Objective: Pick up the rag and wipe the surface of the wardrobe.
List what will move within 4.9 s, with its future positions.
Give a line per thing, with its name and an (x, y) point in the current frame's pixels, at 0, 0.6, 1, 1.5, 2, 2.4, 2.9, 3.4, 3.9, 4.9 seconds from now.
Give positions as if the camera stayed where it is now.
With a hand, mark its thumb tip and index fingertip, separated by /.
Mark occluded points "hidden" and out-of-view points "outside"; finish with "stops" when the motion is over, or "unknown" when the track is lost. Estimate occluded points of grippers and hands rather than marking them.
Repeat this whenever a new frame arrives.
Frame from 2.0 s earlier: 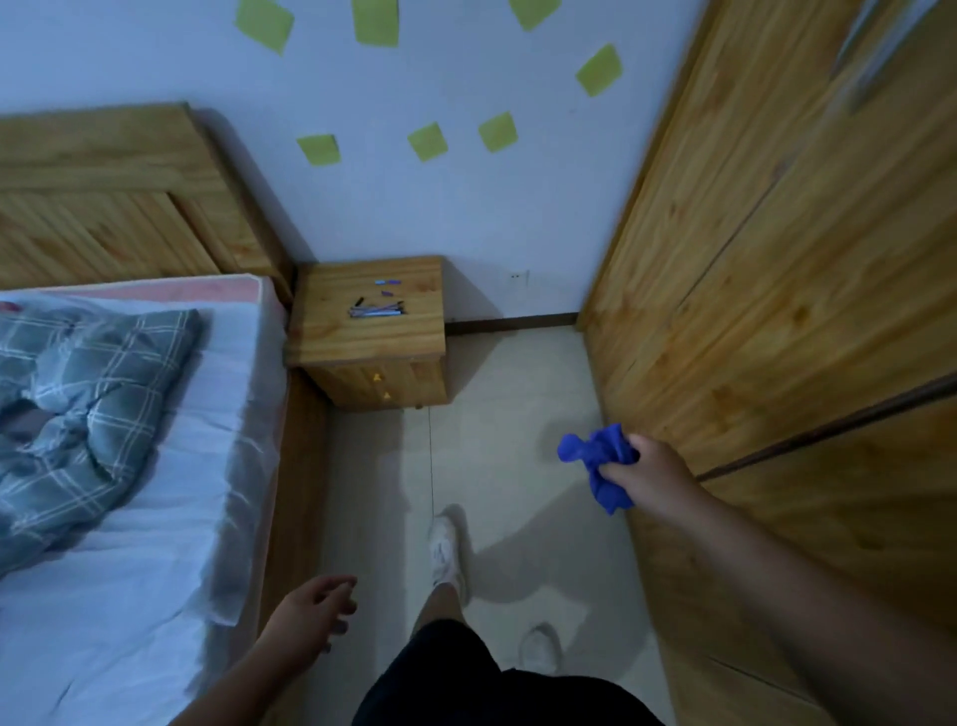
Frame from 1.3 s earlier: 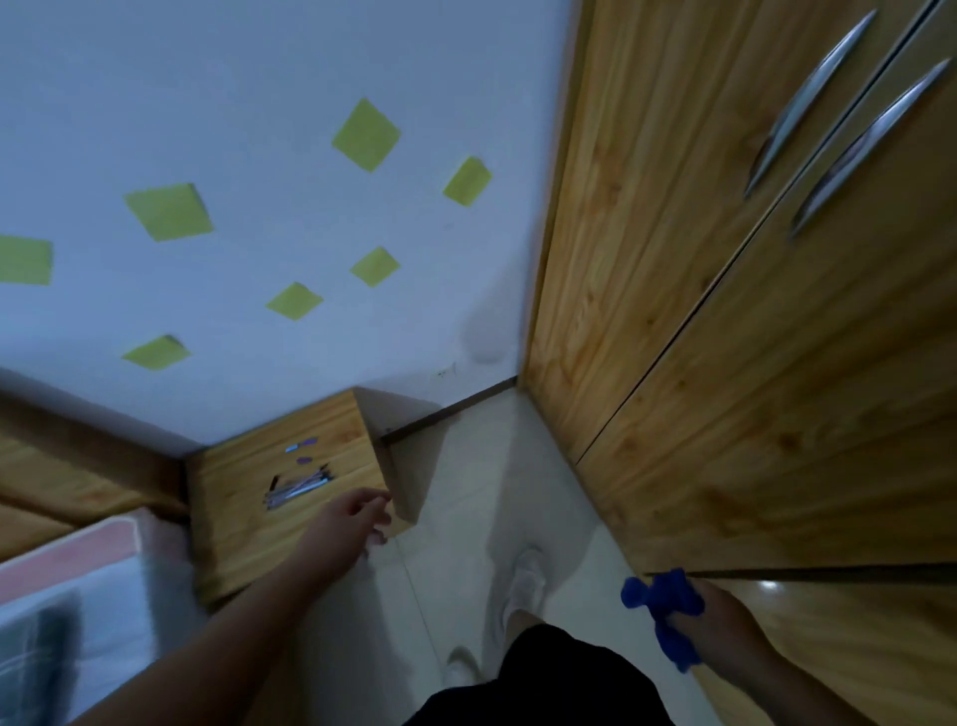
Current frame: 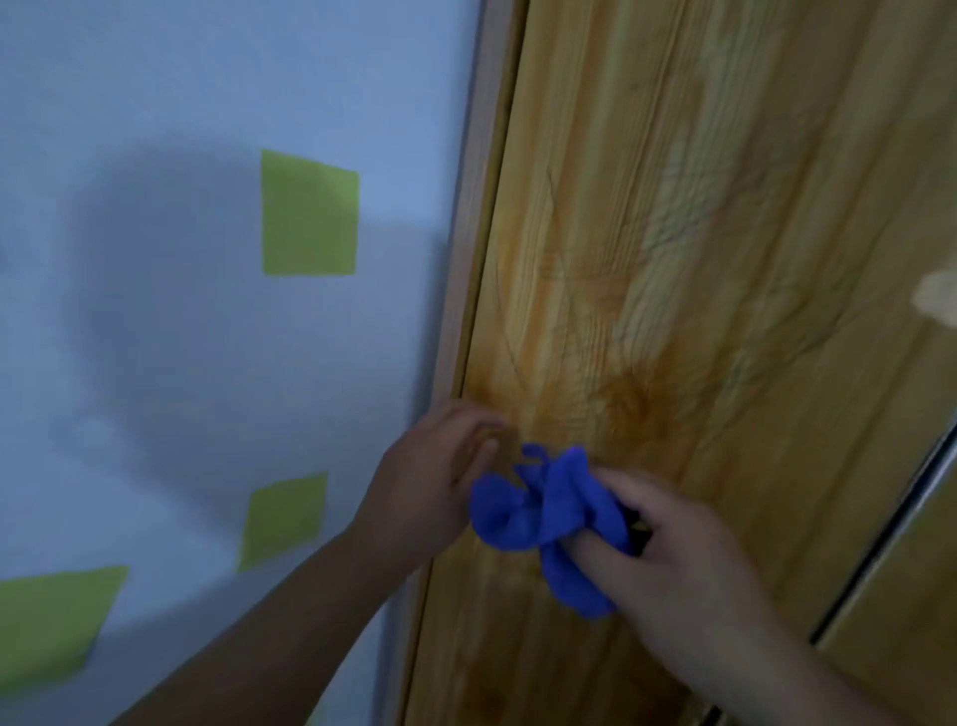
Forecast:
blue cloth rag: (553, 518) (571, 59) (519, 193) (516, 243) (478, 359) (520, 168) (511, 427) outside (582, 364) (620, 315)
left hand: (492, 440)/(507, 426) (468, 232)/(493, 196) (457, 234)/(484, 196) (464, 235)/(484, 196) (450, 232)/(476, 199) (452, 227)/(477, 199) (480, 255)/(494, 221) (546, 190)/(564, 135) (558, 195)/(564, 132) (556, 195)/(560, 133)
right hand: (551, 538)/(538, 494) (594, 74)/(596, 75) (537, 255)/(528, 224) (550, 277)/(534, 246) (481, 396)/(473, 385) (554, 196)/(528, 165) (529, 459)/(530, 446) (729, 5)/outside (604, 382)/(601, 381) (640, 333)/(621, 325)

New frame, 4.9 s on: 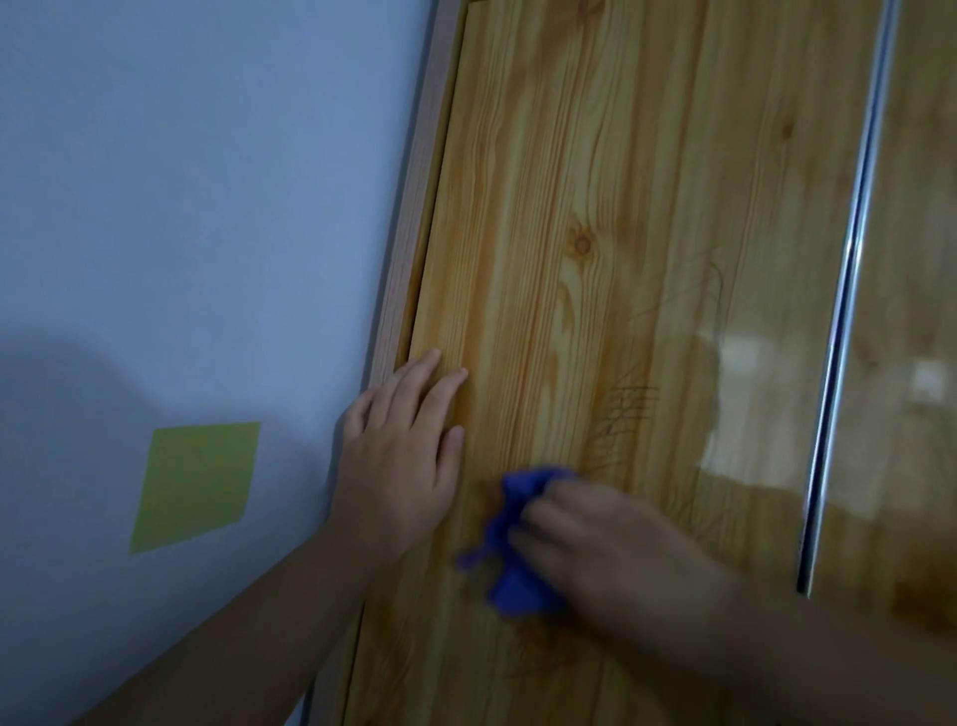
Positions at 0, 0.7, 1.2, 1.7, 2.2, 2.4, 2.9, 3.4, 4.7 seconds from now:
blue cloth rag: (517, 542) (531, 612) (679, 333) (624, 615) (652, 516) (564, 721) (511, 417) outside outside
left hand: (451, 426)/(452, 373) (455, 429)/(452, 376) (458, 429)/(452, 374) (459, 427)/(452, 372) (458, 429)/(452, 370) (456, 429)/(452, 370) (452, 429)/(453, 369) (458, 431)/(454, 367) (521, 601)/(522, 533)
right hand: (536, 562)/(519, 549) (548, 631)/(542, 632) (718, 350)/(684, 319) (651, 639)/(608, 596) (687, 540)/(654, 486) outside/(560, 711) (530, 432)/(520, 404) outside outside

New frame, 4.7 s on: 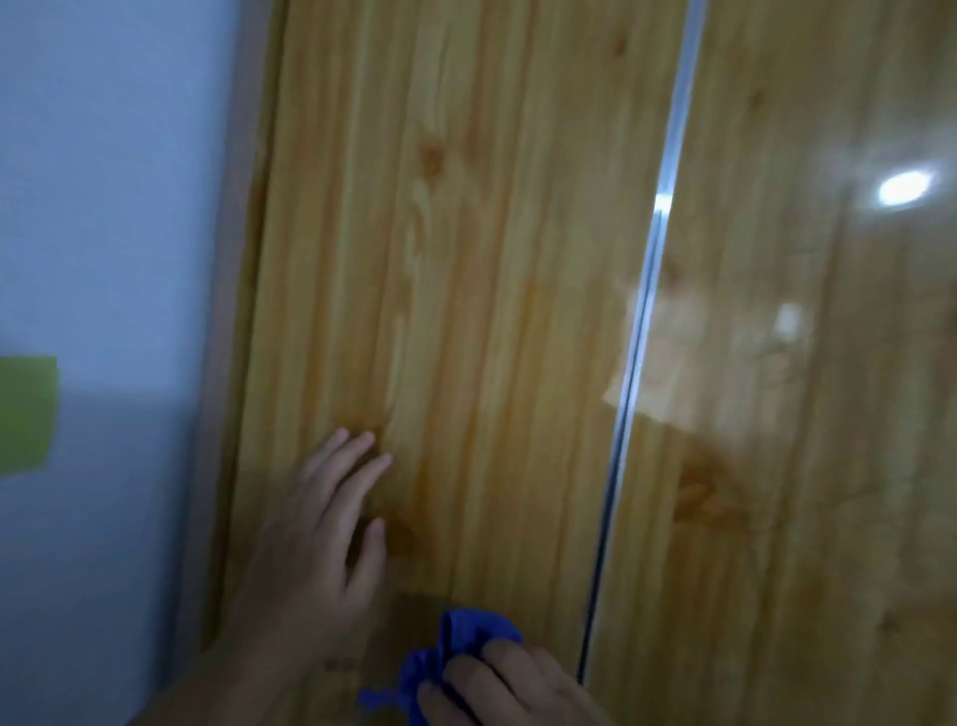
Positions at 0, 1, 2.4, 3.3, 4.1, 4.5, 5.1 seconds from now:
blue cloth rag: (449, 659) (813, 5) (732, 299) (779, 339) (740, 421) outside (864, 407)
left hand: (375, 518)/(381, 457) (667, 151)/(670, 106) (665, 161)/(663, 110) (669, 160)/(662, 107) (661, 163)/(662, 108) (663, 165)/(666, 111) (664, 408)/(685, 336)
right hand: (438, 716)/(426, 703) (866, 17)/outside (765, 330)/(730, 296) (809, 353)/(771, 322) (758, 419)/(730, 402) outside (915, 433)/(858, 382)

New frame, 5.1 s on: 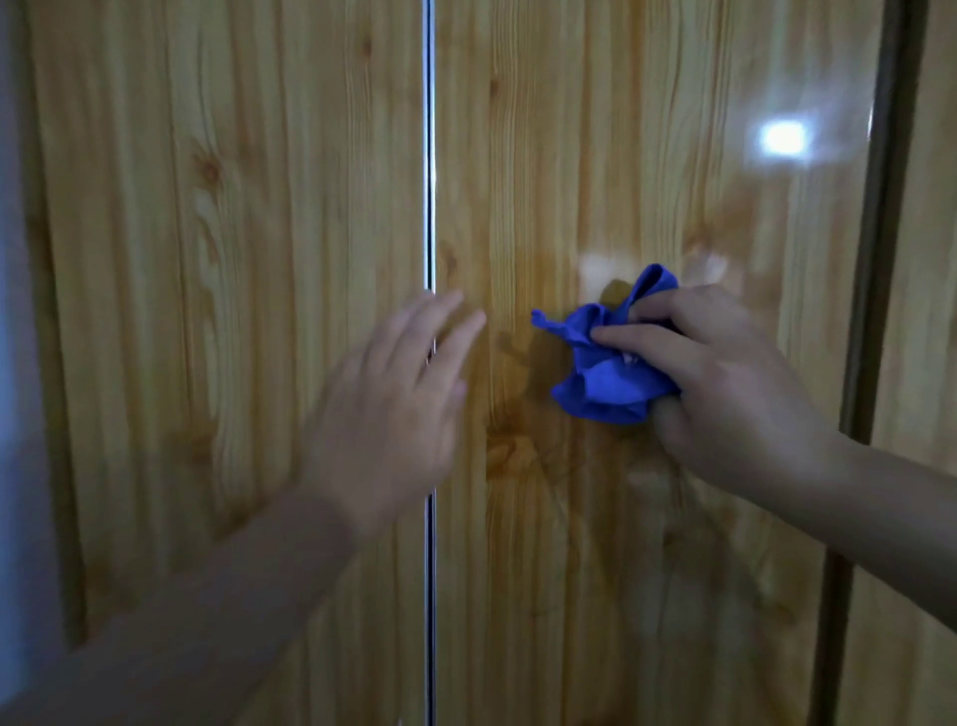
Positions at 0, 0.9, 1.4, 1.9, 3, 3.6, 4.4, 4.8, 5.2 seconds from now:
blue cloth rag: (616, 356) (533, 384) (533, 570) (670, 257) (663, 538) (717, 342) (509, 540) (478, 649) (756, 531)
left hand: (452, 380)/(464, 312) (456, 452)/(440, 379) (455, 450)/(439, 377) (454, 449)/(437, 379) (456, 453)/(436, 380) (457, 456)/(435, 379) (434, 634)/(422, 546) (425, 630)/(423, 544) (434, 625)/(420, 546)
right hand: (655, 373)/(609, 336) (557, 392)/(529, 358) (553, 582)/(526, 551) (695, 262)/(681, 228) (680, 568)/(655, 517) (749, 354)/(723, 318) (545, 552)/(521, 513) (508, 656)/(491, 622) (780, 554)/(773, 512)

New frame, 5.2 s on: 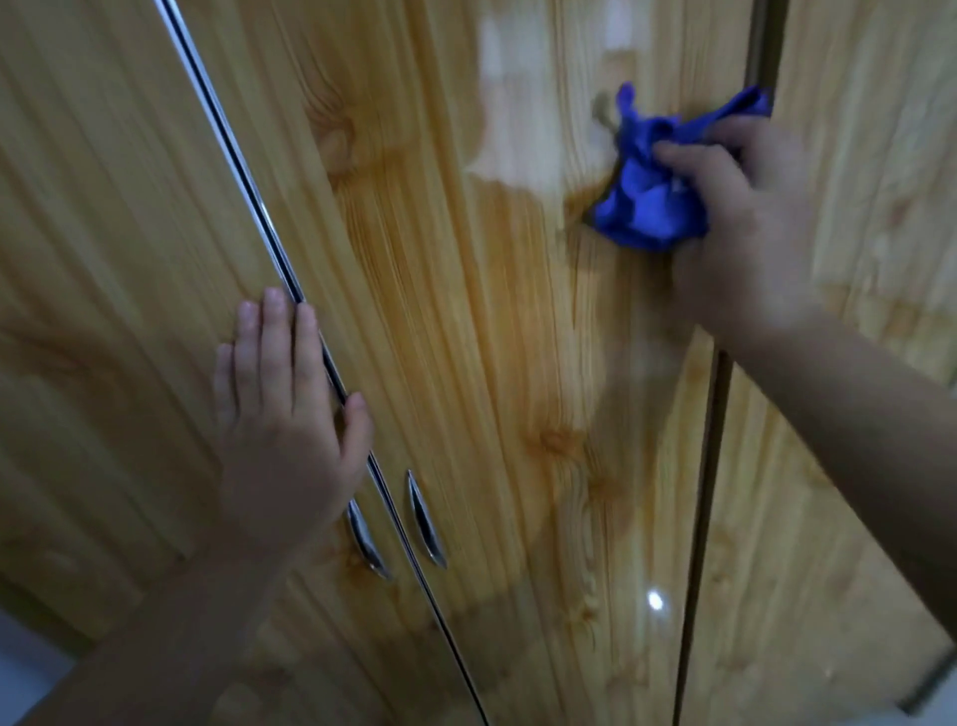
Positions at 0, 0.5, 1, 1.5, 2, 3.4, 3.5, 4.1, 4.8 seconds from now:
blue cloth rag: (661, 177) (420, 368) (623, 289) (419, 444) (376, 288) (813, 226) (868, 185) outside outside
right hand: (686, 192)/(678, 147) (442, 352)/(425, 333) (642, 316)/(644, 271) (430, 435)/(414, 430) (399, 278)/(373, 263) (844, 237)/(808, 190) (890, 210)/(866, 151) outside outside

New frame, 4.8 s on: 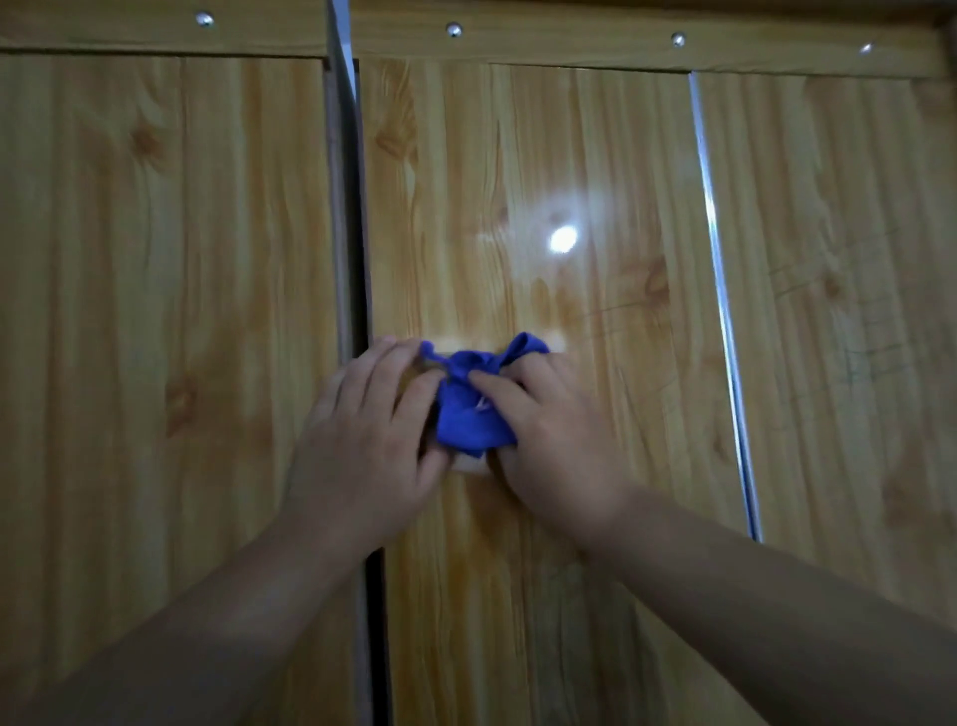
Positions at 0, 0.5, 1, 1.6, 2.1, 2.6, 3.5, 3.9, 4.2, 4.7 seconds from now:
blue cloth rag: (478, 395) (642, 291) (594, 363) (481, 429) (614, 406) (559, 483) (532, 332) (495, 668) (688, 408) (536, 615)
right hand: (503, 419)/(482, 371) (673, 320)/(666, 275) (625, 374)/(600, 335) (514, 445)/(489, 402) (636, 445)/(632, 389) (592, 498)/(572, 453) (560, 348)/(542, 310) (509, 656)/(490, 625) (717, 431)/(689, 388) (547, 628)/(525, 589)

